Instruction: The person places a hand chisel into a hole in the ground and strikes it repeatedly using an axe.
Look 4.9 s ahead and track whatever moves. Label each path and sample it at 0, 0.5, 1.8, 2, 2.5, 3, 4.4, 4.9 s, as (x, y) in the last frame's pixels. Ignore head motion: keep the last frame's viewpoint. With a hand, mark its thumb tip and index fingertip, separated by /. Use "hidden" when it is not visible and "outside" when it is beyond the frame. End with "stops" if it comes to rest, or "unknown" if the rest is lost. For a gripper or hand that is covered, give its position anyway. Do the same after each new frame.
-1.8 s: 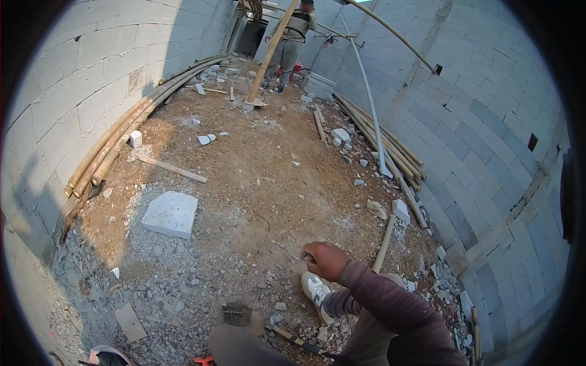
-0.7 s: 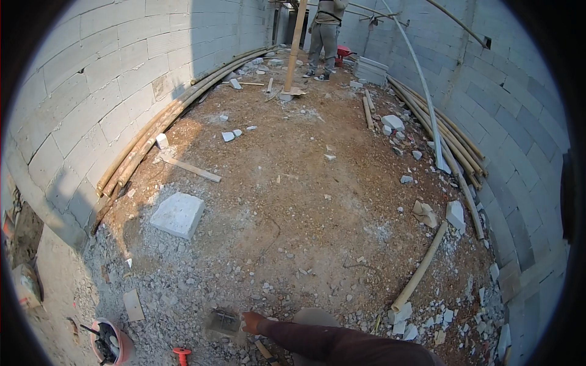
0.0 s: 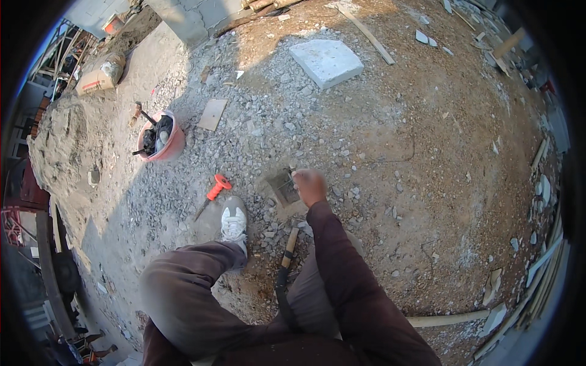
hand chisel with orange grip and guard: (212, 194) (212, 194) (214, 191) (221, 198) (295, 190) (280, 179) (297, 173) (297, 170)
left hand: (209, 253)/(204, 254) (205, 246)/(201, 248) (213, 206)/(208, 200) (221, 219)/(216, 210) (248, 217)/(242, 203) (232, 225)/(227, 218) (235, 230)/(232, 225) (237, 228)/(233, 225)
right hand: (289, 174)/(293, 176) (222, 176)/(232, 173) (289, 210)/(295, 207) (281, 205)/(289, 196) (301, 206)/(319, 182) (294, 193)/(288, 168) (305, 183)/(306, 163) (299, 175)/(312, 163)

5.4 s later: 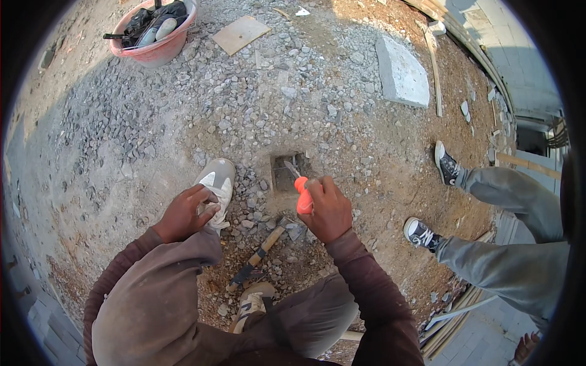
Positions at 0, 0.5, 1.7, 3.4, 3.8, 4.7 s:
hand chisel with orange grip and guard: (302, 188) (308, 163) (282, 196) (325, 210) (297, 197) (312, 186)
left hand: (216, 207)/(210, 200) (213, 208)/(208, 201) (229, 202)/(224, 195) (208, 206)/(204, 201) stops
right hand: (306, 201)/(311, 184) (314, 175)/(315, 150) (269, 208)/(285, 198) (330, 237)/(337, 211) (297, 215)/(299, 194) (321, 198)/(314, 176)

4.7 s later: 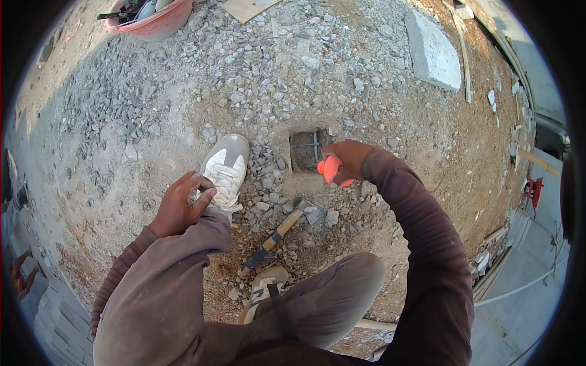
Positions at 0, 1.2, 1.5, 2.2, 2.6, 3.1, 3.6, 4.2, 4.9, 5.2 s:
hand chisel with orange grip and guard: (326, 168) (332, 190) (316, 164) (319, 160) (370, 171) (345, 142) (309, 175) (308, 180) (315, 139) (269, 111)
left hand: (211, 194)/(207, 190) (222, 188)/(219, 184) (220, 192)/(216, 187) (232, 189)/(228, 184) (255, 176)/(248, 168) (209, 172)/(204, 163) (291, 191)/(308, 157) (310, 212)/(314, 182) (321, 130)/(323, 126) (286, 97)/(289, 91)
right hand: (336, 181)/(329, 157) (327, 204)/(342, 199) (316, 187)/(321, 165) (322, 179)/(325, 160) (379, 173)/(376, 172) (361, 140)/(355, 138) (318, 157)/(321, 156) (313, 156)/(309, 152) (347, 230)/(354, 226) (309, 183)/(320, 176)

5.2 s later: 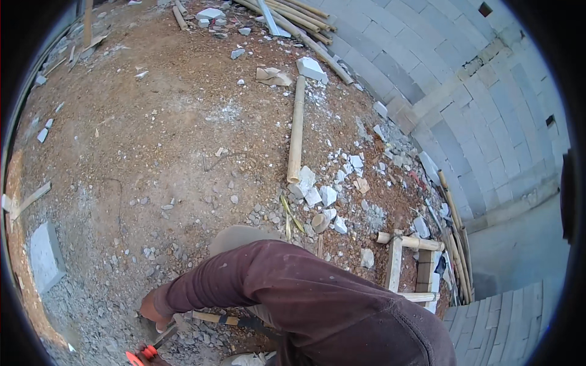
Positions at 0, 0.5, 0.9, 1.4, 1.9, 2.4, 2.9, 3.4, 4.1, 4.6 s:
hand chisel with orange grip and guard: (147, 353) (141, 344) (148, 343) (139, 330) (142, 331) (143, 332) (146, 327) (148, 320) (137, 319) (144, 312)
axe with taped wooden handle: (218, 318) (218, 318) (223, 314) (204, 317) hidden outside outside (108, 352) hidden (109, 355)
left hand: (133, 351)/(130, 346) (131, 342)/(133, 340) (145, 336)/(143, 334) (138, 324)/(140, 324) (141, 326)/(143, 325) (144, 328)/(145, 326) (148, 323)/(144, 323) (153, 320)/(147, 319) (137, 314)/(134, 313) (146, 311)/(143, 310)
right hand: (163, 327)/(156, 312) (168, 300)/(166, 286) (234, 313)/(237, 297) (224, 313)/(221, 303) outside/(83, 349) (113, 360)/(107, 347) (114, 355)/(113, 341) (138, 345)/(137, 332) outside/(83, 350) (125, 334)/(119, 321)

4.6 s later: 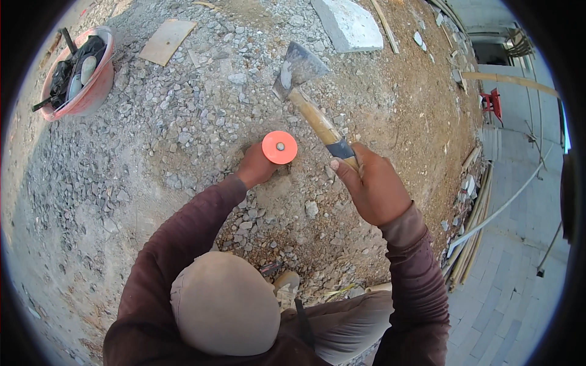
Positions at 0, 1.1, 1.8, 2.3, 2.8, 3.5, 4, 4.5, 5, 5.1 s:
hand chisel with orange grip and guard: (279, 149) (279, 139) (292, 146) (277, 136) (272, 138) (278, 184) (286, 182) (289, 168) (289, 200) (285, 190)
axe with taped wooden handle: (323, 128) (355, 189) (358, 199) (310, 211) (338, 217) (378, 215) (373, 218) (370, 233) (359, 217) (362, 221)
left hand: (283, 155)/(280, 147) (293, 147)/(290, 136) (297, 154)/(296, 143) (291, 142)/(287, 134) (285, 145)/(287, 138) (290, 189)/(287, 177) (302, 193)/(304, 183) (294, 171)/(292, 159) (297, 213)/(306, 202) (289, 205)/(296, 194)
right hand: (336, 168)/(346, 162) (345, 222)/(351, 223) (355, 236)/(360, 229) (319, 227)/(326, 225) (332, 246)/(334, 242) (359, 237)/(356, 236) (354, 239)/(352, 239) (348, 249)/(347, 242) (337, 240)/(336, 242) (337, 244)/(337, 246)

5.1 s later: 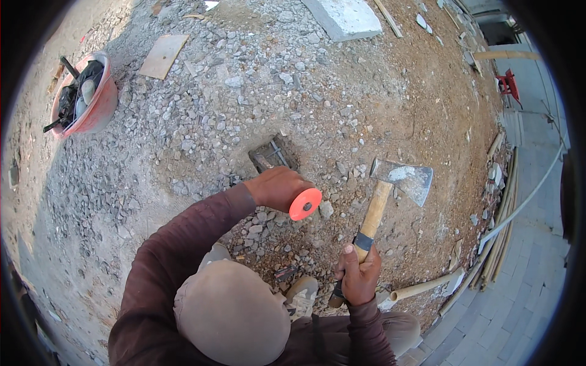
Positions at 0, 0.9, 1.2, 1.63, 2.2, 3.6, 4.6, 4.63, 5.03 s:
hand chisel with orange grip and guard: (292, 190) (284, 185) (279, 188) (282, 170) (279, 152) (274, 142) (286, 144) (284, 143) (297, 186)
axe with taped wooden handle: (373, 218) (378, 263) (297, 245) (301, 220) (354, 212) outside (304, 134) (306, 163) (352, 174)
left hand: (297, 205)/(304, 194) (295, 197)/(304, 186) (289, 198)/(298, 187) (288, 176)/(292, 161) (285, 159)/(288, 155) (285, 136)/(284, 138) (295, 146)/(296, 143) (296, 145)/(297, 141) (302, 194)/(308, 179)
right hand: (346, 245)/(347, 247) (343, 262)/(346, 257) (297, 264)/(307, 262) (307, 242)/(314, 241) (338, 239)/(340, 242) (301, 91)/(314, 87) (337, 165)/(350, 154) (329, 186)/(342, 177) (353, 216)/(360, 213)

